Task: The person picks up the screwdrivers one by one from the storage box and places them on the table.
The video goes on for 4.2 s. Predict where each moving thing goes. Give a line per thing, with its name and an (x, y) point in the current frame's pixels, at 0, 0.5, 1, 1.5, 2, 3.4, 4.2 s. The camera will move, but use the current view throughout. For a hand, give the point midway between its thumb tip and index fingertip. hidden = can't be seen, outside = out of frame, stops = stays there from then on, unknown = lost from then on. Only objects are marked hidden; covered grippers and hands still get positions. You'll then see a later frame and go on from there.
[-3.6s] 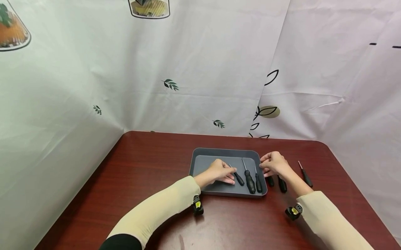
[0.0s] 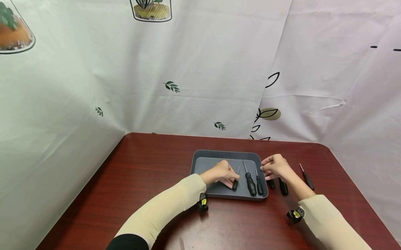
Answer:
small black-handled screwdriver: (236, 181) (236, 178) (232, 174) (227, 173) (219, 171) (199, 165) (188, 166)
left hand: (236, 181) (235, 177) (232, 175) (227, 173) (219, 171) (196, 165) (185, 165)

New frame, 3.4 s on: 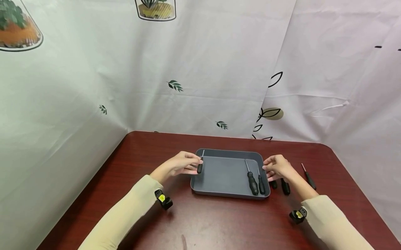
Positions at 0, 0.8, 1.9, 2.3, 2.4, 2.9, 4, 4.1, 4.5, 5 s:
small black-handled screwdriver: (201, 164) (191, 165) (187, 166) (187, 168) stops
left hand: (199, 163) (188, 164) (184, 166) (185, 168) (185, 168) stops

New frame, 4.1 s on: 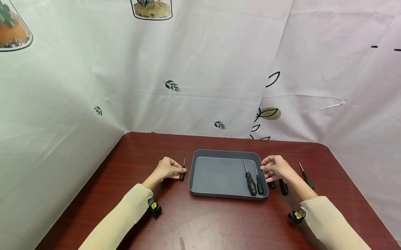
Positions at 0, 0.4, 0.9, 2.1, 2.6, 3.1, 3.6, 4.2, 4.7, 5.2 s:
left hand: (180, 172) (180, 173) (180, 172) (187, 164) (195, 167) (206, 168) (219, 172) (231, 176) (237, 176) (244, 177)

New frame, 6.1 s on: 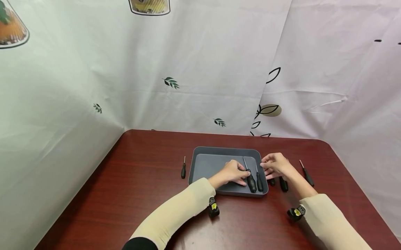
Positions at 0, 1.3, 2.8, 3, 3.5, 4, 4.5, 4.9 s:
large black-handled screwdriver: (250, 177) (249, 178) (246, 177) (246, 177) (245, 177) (242, 175) (239, 173) (237, 173)
left hand: (248, 175) (249, 178) (247, 174) (247, 173) (245, 173) (243, 173) (239, 171) (237, 171)

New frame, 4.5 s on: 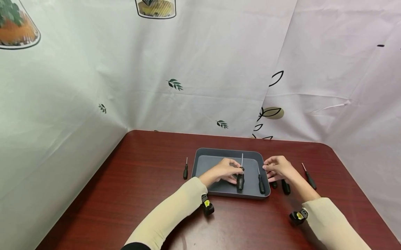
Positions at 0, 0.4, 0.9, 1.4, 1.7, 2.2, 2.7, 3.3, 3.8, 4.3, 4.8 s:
large black-handled screwdriver: (241, 175) (239, 174) (235, 172) (232, 170) (230, 171) (225, 169) (222, 170) (218, 168) (213, 166) (209, 164) (206, 162)
left hand: (241, 173) (239, 173) (235, 170) (232, 169) (230, 169) (225, 167) (221, 167) (217, 166) (212, 162) (208, 160) (204, 159)

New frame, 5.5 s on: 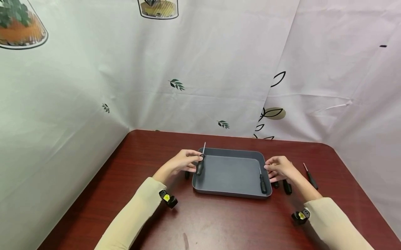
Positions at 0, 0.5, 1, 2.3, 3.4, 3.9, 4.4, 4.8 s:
large black-handled screwdriver: (201, 162) (195, 162) (190, 161) (180, 162) (178, 164) stops
left hand: (199, 159) (193, 159) (188, 158) (178, 159) (174, 162) stops

